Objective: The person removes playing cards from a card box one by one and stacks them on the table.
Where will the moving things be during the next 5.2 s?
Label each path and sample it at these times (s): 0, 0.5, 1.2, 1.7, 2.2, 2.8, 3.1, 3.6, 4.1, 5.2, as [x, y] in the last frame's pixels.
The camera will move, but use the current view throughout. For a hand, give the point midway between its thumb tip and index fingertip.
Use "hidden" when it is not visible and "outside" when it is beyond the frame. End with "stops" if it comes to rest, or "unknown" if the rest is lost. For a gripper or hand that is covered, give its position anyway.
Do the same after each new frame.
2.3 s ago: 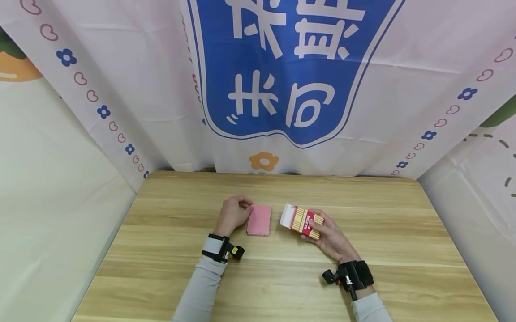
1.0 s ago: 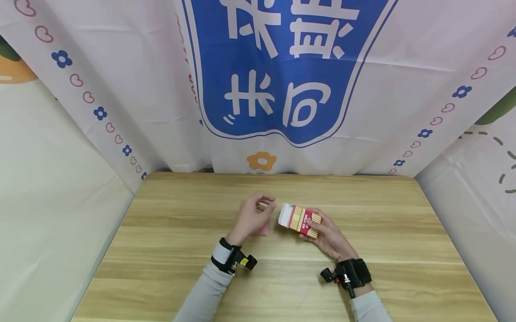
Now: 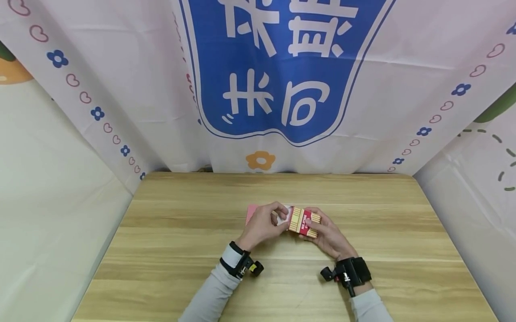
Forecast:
pink-backed playing card: hidden [287, 214] [285, 214] [274, 203] [257, 201] [254, 215] [254, 216] [254, 218] [258, 225] [258, 225]
left hand: [281, 220] [278, 219] [267, 215] [252, 201] [241, 193] [243, 202] [244, 203] [243, 205] [242, 207] [268, 203]

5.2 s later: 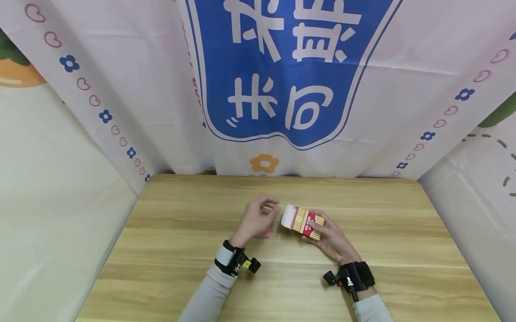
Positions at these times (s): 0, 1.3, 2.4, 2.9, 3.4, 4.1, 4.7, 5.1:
pink-backed playing card: hidden [296, 219] [288, 210] [273, 209] [265, 216] [267, 219] stops
left hand: [272, 206] [281, 222] [260, 202] [249, 196] [248, 201] [247, 207] [247, 206] [262, 202]

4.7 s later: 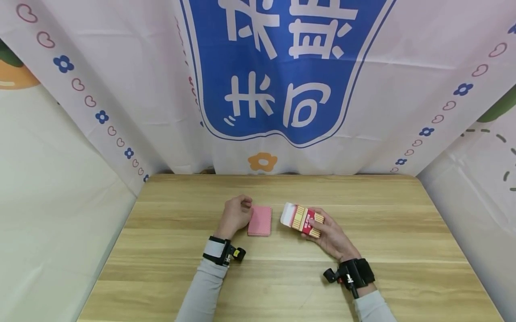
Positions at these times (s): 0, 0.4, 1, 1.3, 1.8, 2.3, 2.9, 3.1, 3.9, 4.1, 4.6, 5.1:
pink-backed playing card: hidden hidden hidden hidden [299, 223] [297, 222] [281, 215] [275, 214] [265, 220] [265, 221] [264, 223] [259, 227]
left hand: [246, 205] [261, 201] [281, 215] [282, 220] [281, 222] [272, 216] [254, 202] [251, 199] [249, 202] [250, 203] [247, 207] [247, 208]

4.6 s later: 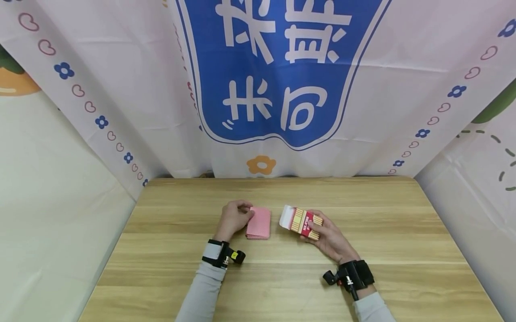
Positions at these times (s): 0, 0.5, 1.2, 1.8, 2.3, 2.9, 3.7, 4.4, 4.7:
pink-backed playing card: hidden hidden hidden hidden hidden [289, 225] [275, 226] [256, 219] [252, 223]
left hand: [246, 209] [246, 211] [259, 206] [280, 221] [281, 225] [279, 225] [264, 214] [245, 199] [245, 201]

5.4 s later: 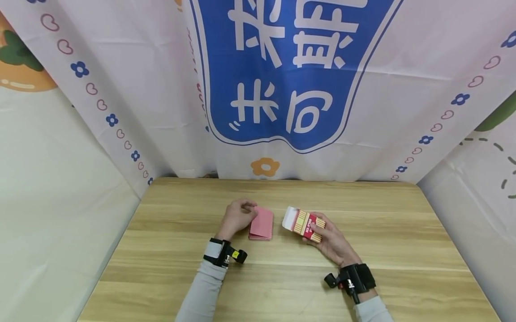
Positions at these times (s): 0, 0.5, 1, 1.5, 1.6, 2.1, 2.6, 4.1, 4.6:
pink-backed playing card: hidden hidden hidden hidden hidden hidden [293, 222] [274, 203] [266, 210]
left hand: [250, 209] [249, 212] [248, 211] [269, 208] [276, 213] [284, 227] [281, 228] [254, 201] [248, 202]

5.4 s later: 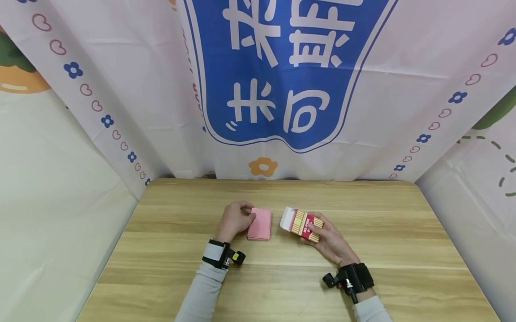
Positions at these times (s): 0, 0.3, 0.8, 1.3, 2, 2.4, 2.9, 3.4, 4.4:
pink-backed playing card: hidden hidden hidden hidden hidden hidden [289, 221] [285, 216] [267, 209]
left hand: [248, 212] [248, 213] [247, 212] [257, 209] [283, 222] [282, 227] [279, 226] [269, 217] [252, 201]

